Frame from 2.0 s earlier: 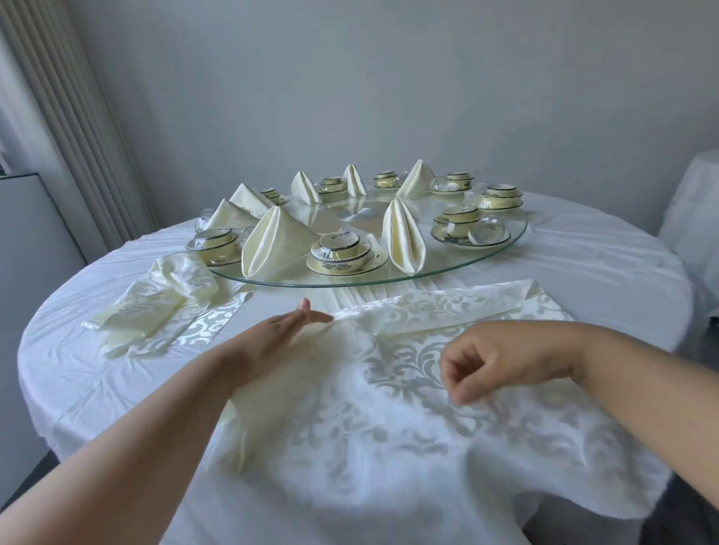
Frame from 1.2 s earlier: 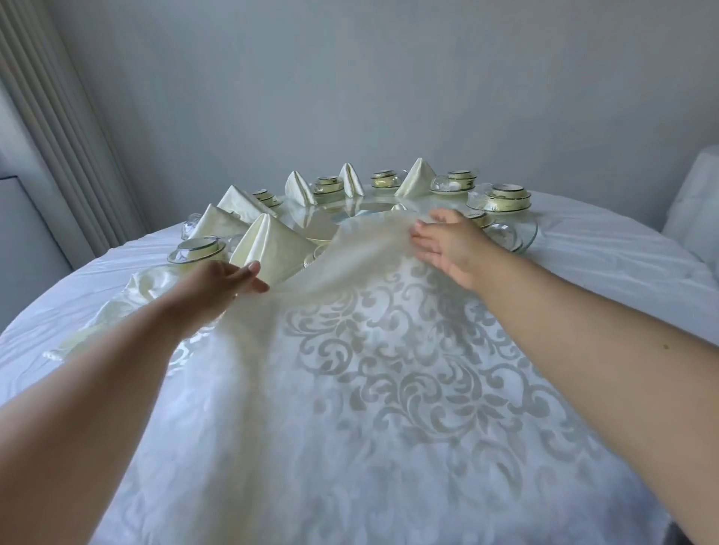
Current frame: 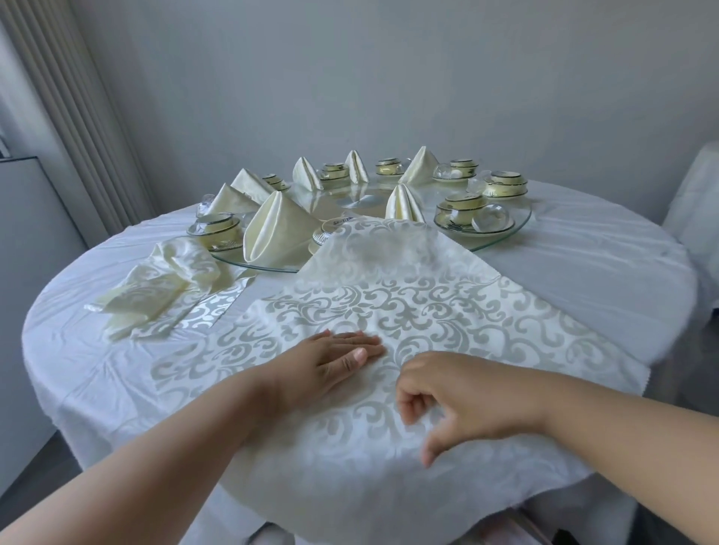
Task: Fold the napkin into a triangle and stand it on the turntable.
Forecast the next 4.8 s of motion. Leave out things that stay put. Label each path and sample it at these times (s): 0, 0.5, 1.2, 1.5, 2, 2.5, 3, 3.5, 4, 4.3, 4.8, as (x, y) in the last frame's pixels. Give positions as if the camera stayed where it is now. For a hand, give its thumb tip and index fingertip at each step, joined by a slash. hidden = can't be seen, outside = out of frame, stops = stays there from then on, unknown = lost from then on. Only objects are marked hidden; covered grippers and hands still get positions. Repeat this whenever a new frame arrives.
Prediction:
cream patterned cloth napkin: (393, 365) (389, 373) (382, 356) (394, 349) (389, 352) (395, 335) (407, 378) (422, 403) (409, 374) (407, 371) (400, 336)
left hand: (368, 350)/(388, 347) (367, 363)/(386, 346) (356, 340)/(315, 341) (358, 339)/(326, 352) (356, 343)/(344, 349) (380, 342)/(340, 354) (382, 418)/(375, 444) (357, 302)/(326, 328) (338, 281)/(325, 285) (332, 288)/(325, 292) (499, 308)/(513, 318)
right hand: (410, 458)/(407, 422) (400, 450)/(412, 442) (376, 355)/(386, 321) (438, 504)/(404, 458) (401, 449)/(412, 444) (408, 334)/(390, 346) (477, 439)/(468, 417) (440, 293)/(460, 302) (400, 273)/(418, 275) (402, 276)/(419, 274) (540, 273)/(557, 287)

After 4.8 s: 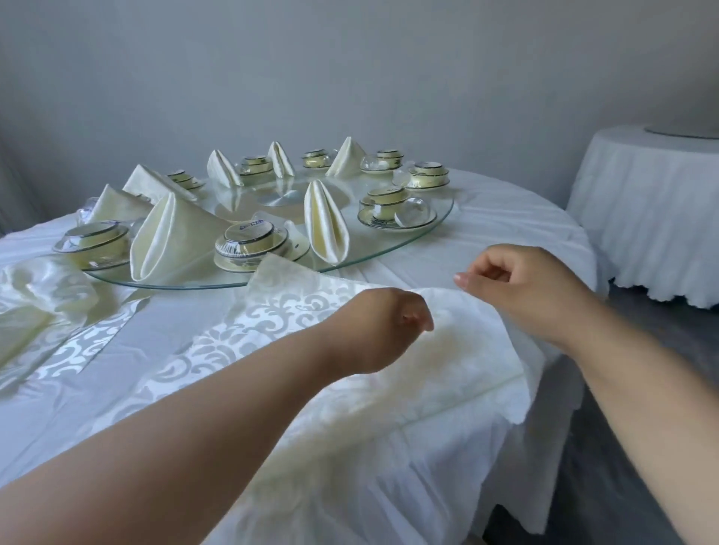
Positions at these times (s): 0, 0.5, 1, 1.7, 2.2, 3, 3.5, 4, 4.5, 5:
cream patterned cloth napkin: (309, 360) (302, 363) (311, 360) (326, 385) (307, 405) (296, 388) (269, 380) (294, 376) (288, 373) (261, 396)
left hand: (414, 315)/(429, 324) (477, 340)/(482, 349) (466, 324)/(470, 312) (385, 328)/(379, 303) (304, 358)/(281, 312) (308, 348)/(294, 312) (163, 455)/(205, 385) (127, 401)/(171, 403) (24, 485)/(53, 456) outside
right hand: (450, 276)/(468, 288) (533, 346)/(589, 389) (591, 295)/(612, 288) (476, 236)/(475, 240) (317, 282)/(342, 279) (291, 285)/(304, 263) (286, 364)/(293, 322) (123, 500)/(140, 462) (127, 429)/(148, 450) (149, 482)/(197, 491)

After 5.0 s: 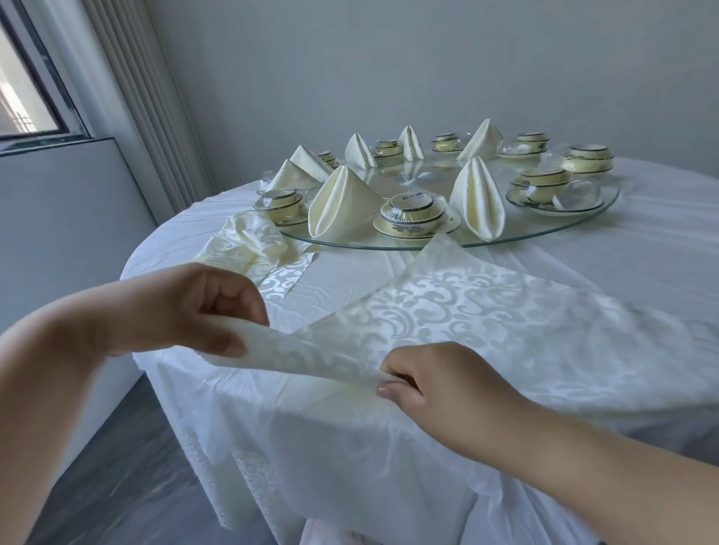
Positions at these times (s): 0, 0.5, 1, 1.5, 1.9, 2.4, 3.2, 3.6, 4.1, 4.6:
cream patterned cloth napkin: (477, 326) (465, 373) (468, 364) (492, 376) (494, 372) (492, 363) (531, 376) (543, 375) (486, 368) (456, 370)
left hand: (252, 365)/(263, 331) (376, 280)/(366, 263) (409, 286)/(390, 277) (409, 286)/(384, 268) (399, 271)/(390, 246) (409, 322)/(402, 294) (517, 363)/(480, 307) (520, 361)/(480, 307) (459, 288)/(460, 287) (428, 302)/(425, 325)
right hand: (376, 375)/(417, 389) (437, 366)/(435, 330) (455, 366)/(441, 343) (419, 343)/(405, 310) (430, 409)/(398, 340) (452, 478)/(394, 397) (603, 332)/(652, 330) outside/(714, 341) (499, 232)/(511, 245) (446, 290)/(465, 286)

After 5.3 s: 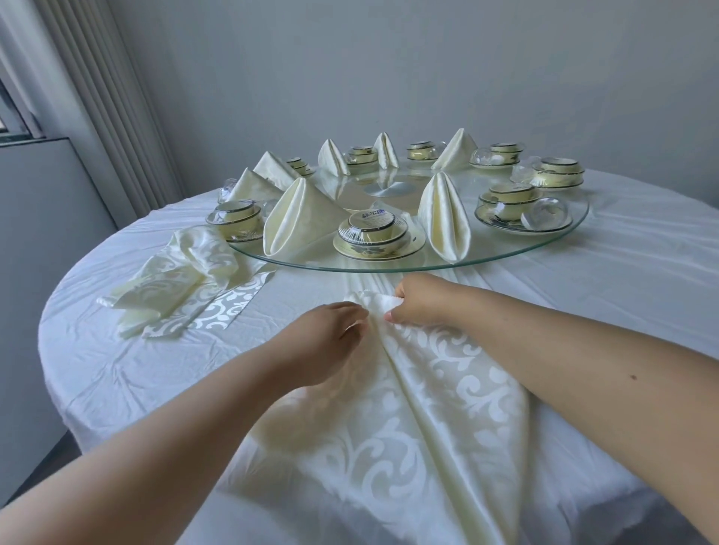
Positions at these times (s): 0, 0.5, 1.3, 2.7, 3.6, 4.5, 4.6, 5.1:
cream patterned cloth napkin: (399, 410) (398, 418) (396, 429) (401, 393) (464, 323) (427, 380) (430, 380) (426, 374)
left hand: (358, 323)/(366, 318) (367, 320)/(384, 311) (364, 322)/(386, 327) (373, 310)/(343, 310) (446, 329)/(401, 318) (399, 338)/(380, 350) (402, 327)/(379, 344) (397, 325)/(383, 323)
right hand: (383, 316)/(402, 317) (386, 309)/(397, 282) (403, 392)/(360, 357) (383, 303)/(397, 288) (479, 335)/(542, 324) (424, 349)/(439, 348) (427, 336)/(445, 341) (429, 327)/(453, 326)

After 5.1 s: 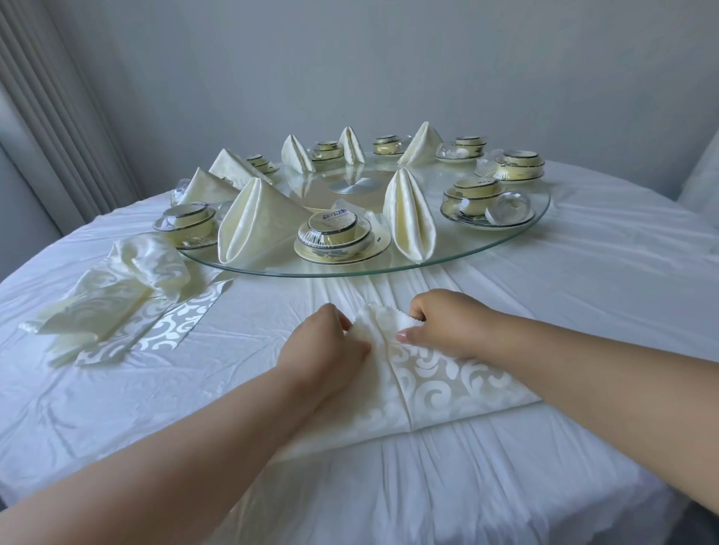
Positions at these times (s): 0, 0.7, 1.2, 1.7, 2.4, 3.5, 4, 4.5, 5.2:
cream patterned cloth napkin: (393, 382) (394, 381) (388, 377) (423, 379) (445, 405) (432, 329) (422, 324) (422, 325) (422, 330)
left hand: (361, 333)/(347, 331) (359, 321)/(330, 293) (455, 503)/(440, 375) (428, 426)/(430, 380) (411, 393)/(429, 379) (368, 312)/(382, 330) (376, 298)/(370, 312) (372, 290)/(355, 283) (427, 325)/(402, 286)
right hand: (395, 332)/(419, 329) (352, 323)/(359, 308) (344, 314)/(357, 313) (368, 309)/(399, 313) (449, 381)/(399, 340) (455, 326)/(449, 303) (442, 303)/(446, 297) (455, 309)/(469, 319) (452, 285)/(408, 269)

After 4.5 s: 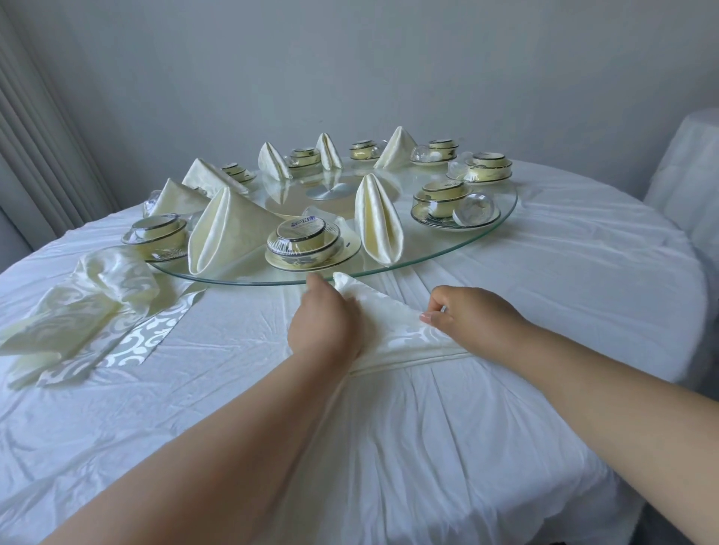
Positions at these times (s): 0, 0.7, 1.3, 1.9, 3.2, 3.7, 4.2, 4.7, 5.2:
cream patterned cloth napkin: (391, 328) (391, 333) (388, 335) (378, 334) (415, 314) (462, 292) (457, 294) (441, 288) (413, 279)
left hand: (340, 296)/(324, 290) (394, 328)/(372, 290) (382, 344)/(350, 290) (375, 332)/(352, 292) (367, 297)/(356, 302) (368, 279)/(363, 276) (370, 283)/(350, 278) (301, 284)/(294, 280) (228, 271)/(231, 307)
right hand: (421, 311)/(436, 320) (403, 289)/(371, 274) (430, 374)/(413, 319) (388, 360)/(368, 346) (388, 299)/(405, 277) (453, 250)/(496, 267) (450, 254)/(497, 269) (434, 249)/(479, 267) (411, 237)/(455, 255)

